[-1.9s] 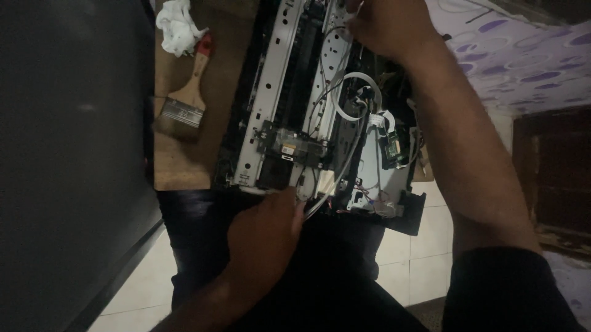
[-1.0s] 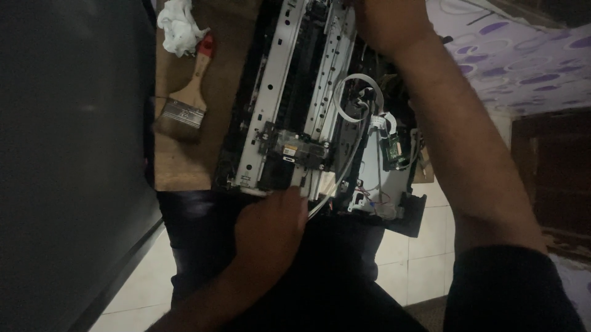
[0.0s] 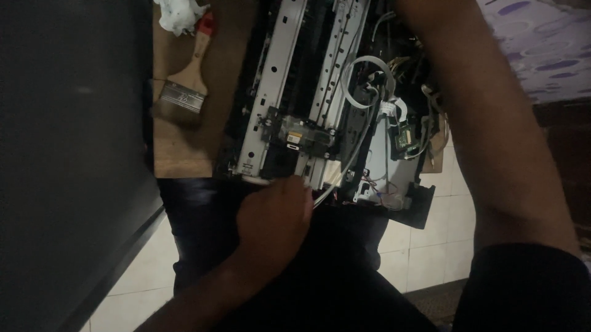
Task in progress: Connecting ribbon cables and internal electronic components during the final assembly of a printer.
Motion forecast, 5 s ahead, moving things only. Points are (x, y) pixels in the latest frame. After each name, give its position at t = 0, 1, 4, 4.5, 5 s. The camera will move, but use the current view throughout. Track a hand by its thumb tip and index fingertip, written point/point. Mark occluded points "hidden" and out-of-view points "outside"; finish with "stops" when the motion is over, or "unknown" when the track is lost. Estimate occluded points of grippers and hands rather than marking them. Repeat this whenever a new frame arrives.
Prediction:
thin black drive belt: (340, 70) (350, 64) hidden hidden hidden
left hand: (305, 187)/(293, 202) (294, 195)/(291, 197) (325, 191)/(326, 98) (292, 142)/(330, 92) (318, 178)/(329, 100)
right hand: (362, 80)/(359, 72) outside unknown

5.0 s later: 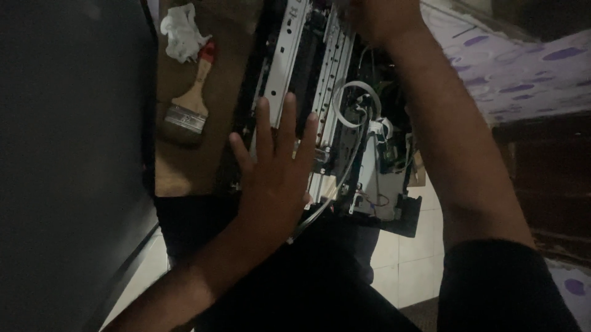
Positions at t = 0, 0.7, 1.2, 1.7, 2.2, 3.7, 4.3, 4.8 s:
thin black drive belt: hidden (331, 86) (331, 87) (328, 87) (331, 85) (331, 99) stops
left hand: (309, 192)/(317, 119) (327, 185)/(309, 119) (316, 186)/(308, 120) (316, 193)/(305, 122) (314, 188)/(305, 119) (301, 185)/(276, 112) (248, 165)/(242, 140) (217, 168)/(213, 167)

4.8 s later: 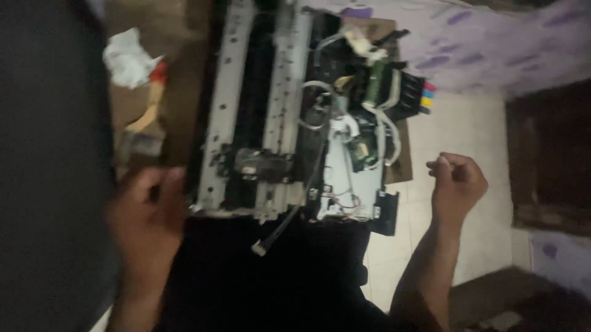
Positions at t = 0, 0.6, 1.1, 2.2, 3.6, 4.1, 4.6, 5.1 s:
grey ribbon cable with white connector: (317, 159) (331, 157) (331, 165) (333, 148) (332, 150) (321, 140) stops
left hand: (175, 176)/(173, 176) (267, 248)/(258, 229) (275, 252)/(276, 247) (261, 181)/(257, 156) (268, 158)/(270, 139) (280, 160)/(277, 152) stops
right hand: (440, 162)/(440, 160) (404, 193)/(402, 196) (345, 213)/(346, 209) (433, 183)/(442, 174) (366, 188)/(373, 169) (309, 177)/(300, 159) (306, 177)/(292, 155) (307, 178)/(291, 156)

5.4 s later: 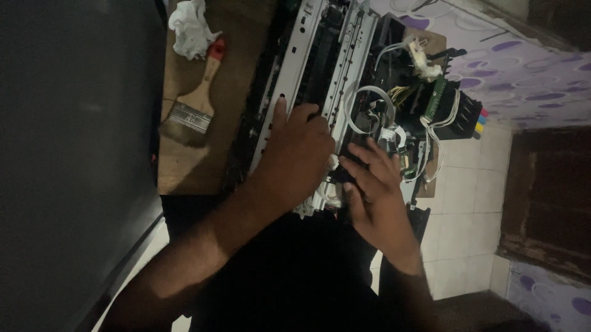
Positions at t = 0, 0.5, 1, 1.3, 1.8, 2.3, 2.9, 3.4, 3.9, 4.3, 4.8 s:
grey ribbon cable with white connector: (364, 140) (364, 139) (364, 140) (363, 138) (367, 137) (368, 166) (374, 152) stops
left hand: (321, 160)/(323, 154) (324, 162)/(325, 155) (323, 162)/(322, 156) (324, 163)/(324, 154) (333, 157)/(329, 140) (333, 163)/(333, 130) (328, 155)/(328, 115) (283, 145)/(284, 120) (290, 146)/(294, 123) (278, 152)/(277, 132) (263, 163)/(260, 147)
right hand: (349, 182)/(338, 157) (348, 181)/(337, 158) (344, 181)/(336, 160) (343, 182)/(336, 159) (343, 189)/(335, 160) (464, 199)/(488, 167) (447, 145)/(513, 96) (449, 142)/(463, 122) (400, 160)/(407, 135) (410, 103)/(412, 79) (402, 120)/(401, 103)

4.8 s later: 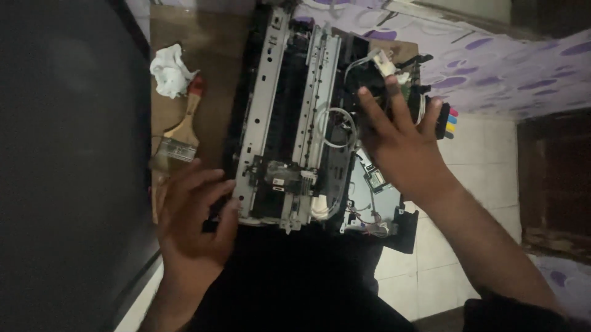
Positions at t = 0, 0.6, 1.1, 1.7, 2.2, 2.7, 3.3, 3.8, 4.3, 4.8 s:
left hand: (235, 203)/(229, 188) (273, 212)/(271, 189) (284, 212)/(286, 183) (274, 207)/(275, 188) (271, 207)/(271, 185) (277, 211)/(281, 181) (286, 222)/(283, 190) (275, 222)/(273, 196) (276, 216)/(277, 188) (321, 235)/(307, 184)
right hand: (371, 141)/(368, 126) (374, 154)/(360, 135) (371, 155)/(360, 135) (376, 168)/(372, 143) (369, 134)/(365, 116) (375, 157)/(372, 136) (413, 220)/(401, 198) (330, 195)/(319, 176) (316, 195)/(314, 176) (373, 218)/(355, 195)

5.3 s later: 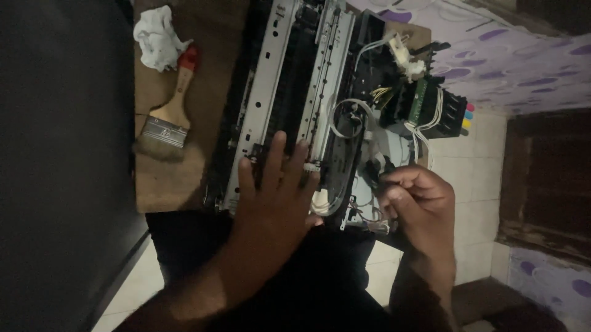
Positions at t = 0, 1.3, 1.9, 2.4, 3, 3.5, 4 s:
grey ribbon cable with white connector: (352, 168) (357, 171) (355, 172) (357, 172) (363, 163) stops
left hand: (320, 221)/(313, 171) (304, 213)/(301, 195) (298, 216)/(298, 191) (302, 200)/(308, 174) (300, 204)/(310, 176) (336, 208)/(340, 182) (338, 207)/(334, 201)
right hand: (390, 190)/(387, 181) (325, 225)/(313, 210) (316, 208)/(320, 199) (327, 215)/(326, 203) (345, 197)/(349, 182) (359, 190)/(355, 171) (346, 206)/(342, 192)

